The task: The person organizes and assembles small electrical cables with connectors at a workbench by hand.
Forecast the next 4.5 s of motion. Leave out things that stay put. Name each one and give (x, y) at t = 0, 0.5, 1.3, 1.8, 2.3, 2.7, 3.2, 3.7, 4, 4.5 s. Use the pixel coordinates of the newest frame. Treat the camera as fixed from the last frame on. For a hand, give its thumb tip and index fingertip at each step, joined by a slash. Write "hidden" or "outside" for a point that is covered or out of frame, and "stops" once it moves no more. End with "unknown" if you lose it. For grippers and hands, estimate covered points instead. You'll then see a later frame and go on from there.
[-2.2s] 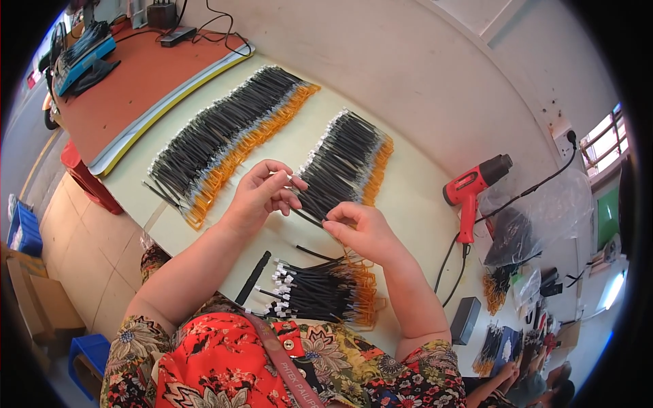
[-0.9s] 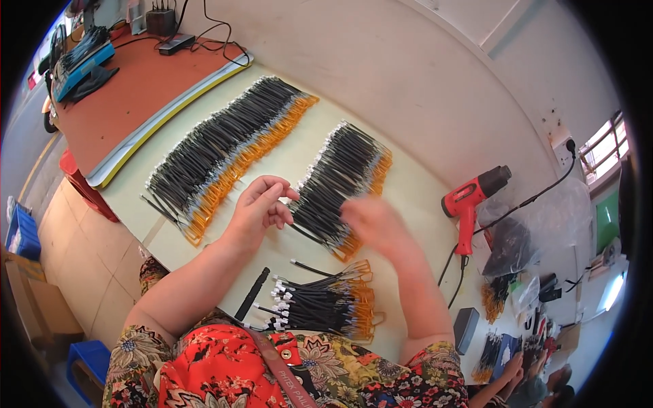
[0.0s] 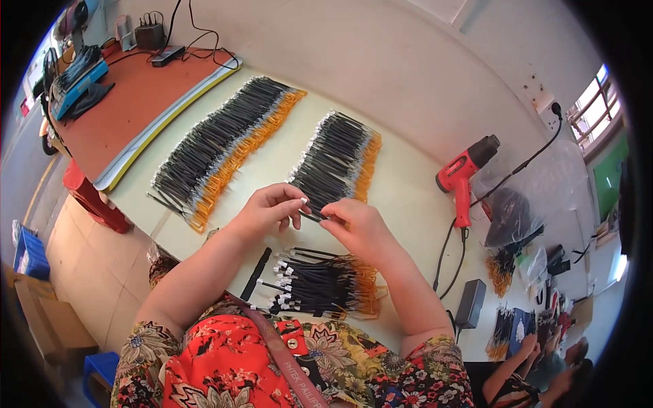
black cable with white connector and orange loop: (324, 215) (321, 209) (336, 162) hidden hidden hidden hidden hidden hidden hidden
black cable with white connector and orange loop: (331, 255) (331, 255) (331, 255) (331, 255) (315, 254) (322, 213) (318, 208) (316, 207) (316, 209) (311, 201)
left hand: (300, 203)/(306, 201) (292, 190)/(291, 196) (278, 174)/(282, 186) (278, 173)/(282, 185) (282, 179)/(286, 188) (302, 201)/(308, 196) (291, 185)/(290, 193) (291, 185)/(289, 193) (269, 168)/(272, 173) (265, 166)/(268, 170)
right hand: (328, 224)/(329, 215) (328, 217)/(337, 212) (340, 172)/(347, 168) (341, 173)/(349, 172) (320, 254)/(325, 252) (326, 219)/(331, 215) (324, 217)/(332, 211) unknown

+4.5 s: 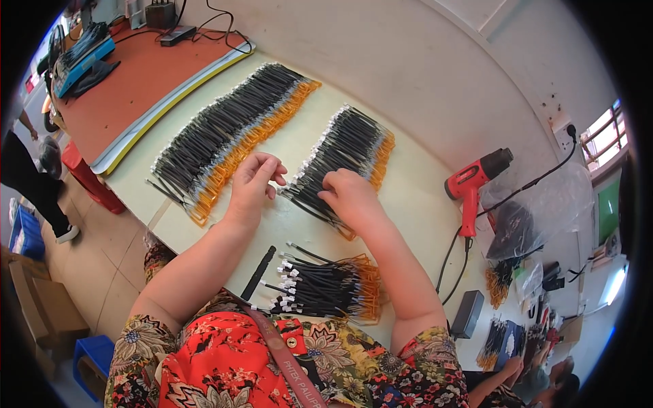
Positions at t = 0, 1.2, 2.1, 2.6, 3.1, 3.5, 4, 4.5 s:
black cable with white connector and orange loop: (321, 259) (321, 259) (321, 259) (326, 244) (330, 219) (328, 212) (319, 219) (314, 230)
left hand: (274, 158)/(277, 163) (293, 172)/(295, 177) (279, 159)/(283, 164) (283, 166)/(288, 166) (305, 188)/(307, 191) (302, 185)/(299, 193) (265, 155)/(273, 161) (264, 155)/(271, 161)
right hand: (323, 195)/(330, 191) (343, 207)/(344, 199) (342, 202)/(346, 197) (329, 246)/(336, 244) (338, 219)/(343, 215) (337, 215)/(344, 213) (324, 222)/(330, 220) (317, 245)/(325, 240)

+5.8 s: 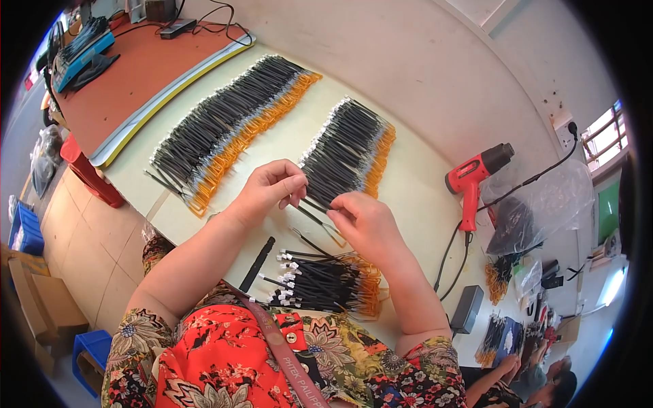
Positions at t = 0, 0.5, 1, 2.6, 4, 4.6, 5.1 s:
black cable with white connector and orange loop: (323, 252) (323, 252) (323, 252) (346, 240) (317, 210) hidden hidden
black cable with white connector and orange loop: hidden hidden hidden (318, 256) (318, 256) (309, 251) (329, 222)
left hand: (303, 177)/(303, 182) (302, 174)/(296, 185) (286, 157)/(291, 166) (303, 182)/(309, 180) (270, 147)/(276, 152) (273, 149)/(277, 152) (301, 183)/(309, 177)
right hand: (334, 213)/(339, 209) (334, 214)/(343, 209) (332, 212)/(342, 208) (346, 242)/(352, 237) (325, 211)/(332, 208) (314, 253)/(323, 251) (336, 224)/(342, 222)

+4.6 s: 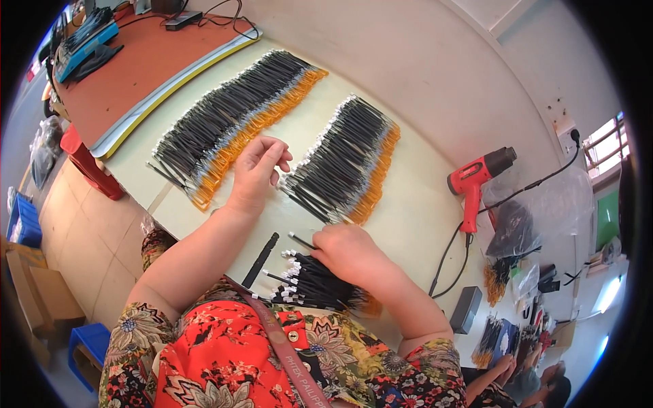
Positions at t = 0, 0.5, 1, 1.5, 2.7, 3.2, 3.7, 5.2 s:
black cable with white connector and orange loop: (315, 248) (338, 219) (333, 208) (333, 205) (332, 205) (324, 210) hidden hidden
bundle of black cables with connectors: (326, 286) (326, 286) (326, 286) (326, 286) (326, 286) (326, 286) (326, 286) (351, 278)
left hand: (281, 144)/(284, 147) (309, 179)/(316, 173) (309, 171)/(304, 180) (306, 167)/(298, 181) (308, 174)/(307, 176) (280, 146)/(285, 149) (281, 144)/(285, 148) (316, 295)/(347, 270)
right hand: (318, 250)/(327, 248) (342, 221)/(348, 220) (342, 211)/(349, 209) (340, 209)/(347, 205) (340, 202)/(344, 203) (331, 208)/(339, 208) (327, 213)/(333, 211) (353, 295)/(356, 264)

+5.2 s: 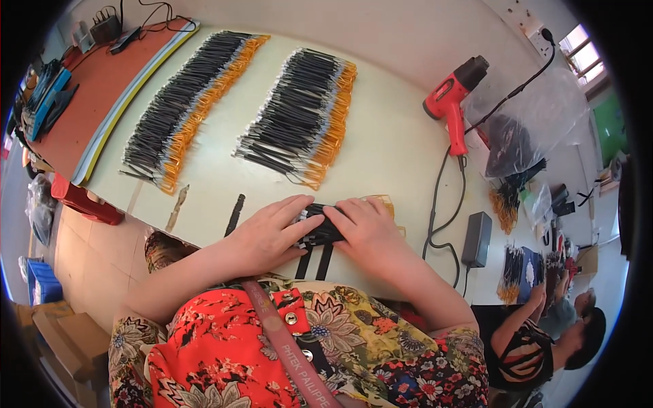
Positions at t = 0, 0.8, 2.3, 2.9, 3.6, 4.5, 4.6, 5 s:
bundle of black cables with connectors: (331, 224) (345, 224) (341, 231) stops
black cable with white connector and orange loop: hidden hidden (341, 208) (298, 208) (293, 193) (290, 189) (291, 189) (292, 167)
left hand: (299, 251)/(321, 216) (300, 242)/(312, 206) (289, 200)/(298, 177) (238, 186)/(241, 197) (223, 175)/(235, 193) unknown
right hand: (341, 244)/(332, 209) (349, 231)/(350, 221) (348, 217)/(353, 213) (308, 210)/(313, 207) (303, 199)/(307, 194) (299, 193)/(301, 187) (299, 193)/(302, 187) (307, 174)/(310, 171)

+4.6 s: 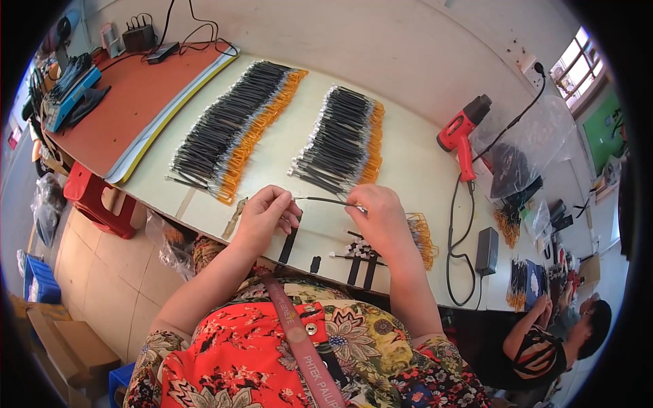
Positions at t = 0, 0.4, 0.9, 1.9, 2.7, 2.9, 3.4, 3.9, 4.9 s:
black cable with white connector and orange loop: (347, 204) (344, 187) (339, 179) hidden hidden hidden hidden hidden hidden
black cable with white connector and orange loop: hidden hidden hidden (360, 202) (346, 200) (342, 188) (334, 187) hidden hidden
black cable with white connector and orange loop: hidden hidden hidden hidden hidden hidden hidden (389, 223) (357, 210)
right hand: (352, 208)/(355, 204) (355, 194)/(358, 191) (356, 174)/(358, 171) (373, 210)/(375, 205) (354, 204)/(358, 201) (353, 191)/(355, 189) (357, 178)/(358, 173) (396, 219)/(397, 219) (366, 218)/(365, 208)

